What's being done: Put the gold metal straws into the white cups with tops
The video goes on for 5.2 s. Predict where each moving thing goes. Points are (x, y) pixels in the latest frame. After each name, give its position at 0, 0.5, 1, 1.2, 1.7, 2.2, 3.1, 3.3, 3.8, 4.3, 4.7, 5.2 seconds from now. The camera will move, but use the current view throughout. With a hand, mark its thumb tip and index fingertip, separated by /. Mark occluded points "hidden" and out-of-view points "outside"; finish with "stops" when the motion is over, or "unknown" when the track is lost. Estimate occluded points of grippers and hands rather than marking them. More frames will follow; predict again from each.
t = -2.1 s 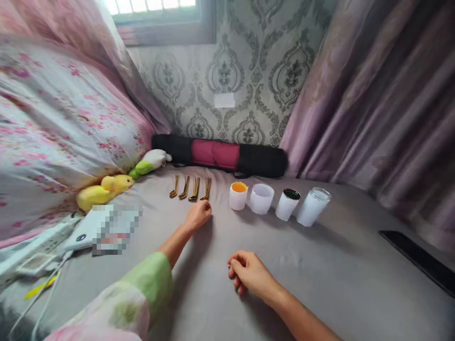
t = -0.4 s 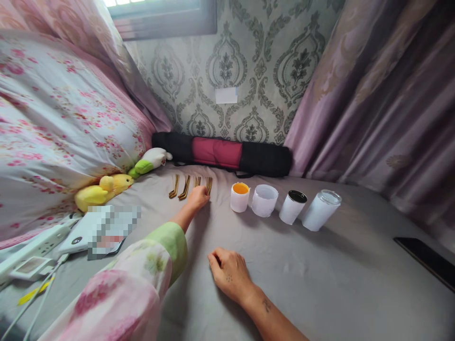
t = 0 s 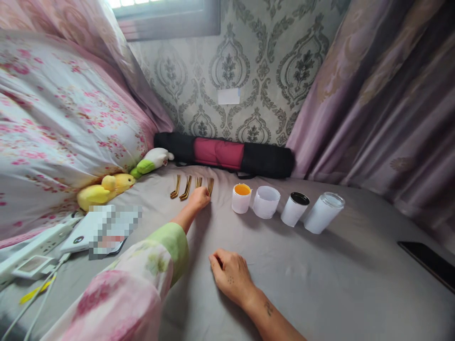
gold metal straw: hidden hidden hidden hidden hidden (212, 186) (213, 190) (214, 193) (216, 200) (215, 207) (222, 207) (239, 210)
left hand: (208, 198)/(209, 197) (209, 198)/(208, 197) (208, 198)/(208, 197) (208, 198)/(208, 197) (209, 197)/(209, 196) (211, 193)/(210, 193) (218, 201)/(217, 202) (218, 204)/(218, 204) (220, 214)/(222, 213) (222, 227)/(224, 220) (226, 235)/(229, 225) (238, 243)/(242, 235)
right hand: (215, 257)/(214, 265) (215, 256)/(215, 266) (215, 257)/(214, 266) (215, 256)/(214, 265) (215, 257)/(214, 265) (214, 257)/(214, 265) (215, 257)/(215, 265) (214, 257)/(214, 265) (217, 252)/(214, 261) (226, 243)/(223, 251) (244, 234)/(240, 241) (251, 231)/(244, 236)

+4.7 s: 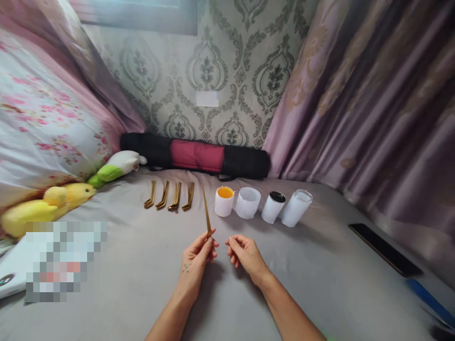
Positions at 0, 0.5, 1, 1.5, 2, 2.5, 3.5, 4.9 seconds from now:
gold metal straw: (207, 212) (225, 214) (237, 219) (239, 223) (238, 225) (239, 223) (241, 224) (242, 230)
left hand: (213, 241)/(215, 230) (226, 247)/(229, 238) (232, 253)/(238, 245) (233, 256)/(239, 249) (235, 255)/(240, 255) (233, 253)/(235, 257) (228, 249)/(231, 250) (225, 249)/(228, 249)
right hand: (231, 237)/(226, 244) (238, 233)/(230, 240) (244, 227)/(237, 232) (245, 225)/(237, 229) (243, 228)/(235, 230) (239, 230)/(233, 232) (236, 232)/(233, 234) (248, 224)/(241, 225)

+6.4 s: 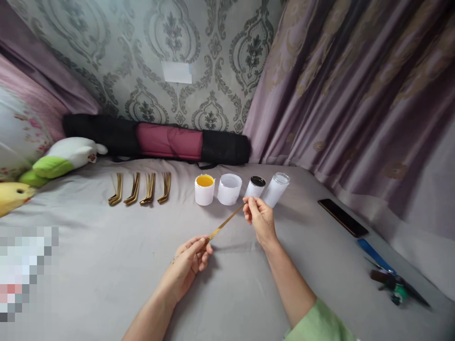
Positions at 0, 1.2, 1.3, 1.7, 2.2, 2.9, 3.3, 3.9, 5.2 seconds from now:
gold metal straw: (227, 221) (276, 214) (281, 211) (302, 197) (315, 177) (316, 163) (308, 162) (297, 170) (282, 180)
left hand: (207, 239)/(210, 238) (198, 239)/(202, 234) stops
right hand: (252, 198)/(244, 201) (308, 191)/(298, 195) (315, 188)/(305, 191) (339, 171)/(329, 177) (351, 155)/(342, 160) (354, 139)/(342, 145) (339, 139)/(328, 145) (319, 144)/(312, 151) (287, 166)/(286, 171)

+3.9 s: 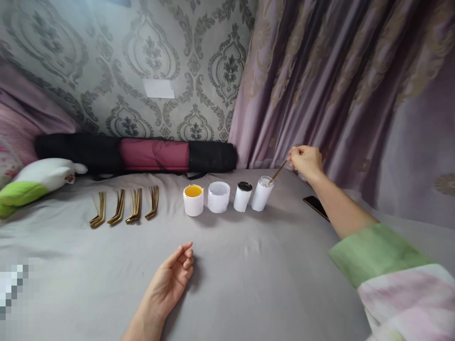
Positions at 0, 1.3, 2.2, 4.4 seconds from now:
gold metal straw: (278, 172) (267, 183) stops
right hand: (293, 148)/(288, 154) (269, 170)/(269, 174) (268, 175)/(268, 177) (268, 191)/(273, 195)

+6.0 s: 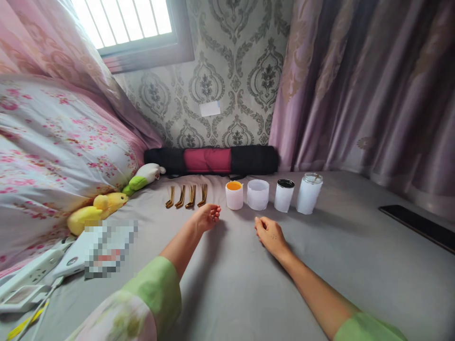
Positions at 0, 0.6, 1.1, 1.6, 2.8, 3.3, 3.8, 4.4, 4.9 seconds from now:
gold metal straw: hidden hidden hidden hidden hidden hidden hidden (203, 193) (212, 198)
left hand: (220, 208)/(219, 207) (201, 198)/(201, 197) stops

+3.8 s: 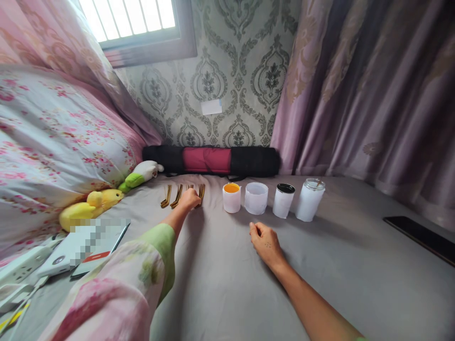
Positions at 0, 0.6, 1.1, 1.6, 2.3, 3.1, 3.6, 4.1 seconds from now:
gold metal straw: hidden (199, 193) (208, 200) (213, 201) (210, 210) (229, 209) (239, 212) (245, 219)
left hand: (199, 203)/(200, 201) (206, 197)/(204, 199) (213, 208)/(212, 205) (220, 214)/(221, 211) (225, 229)/(228, 223) (235, 243)/(241, 233) (239, 248)/(250, 242) (243, 252)/(255, 249)
right hand: (253, 224)/(253, 237) (252, 225)/(253, 237) (253, 225)/(254, 238) (252, 225)/(253, 237) (253, 226)/(251, 237) (248, 228)/(246, 233) (247, 222)/(241, 227) (248, 219)/(241, 228)

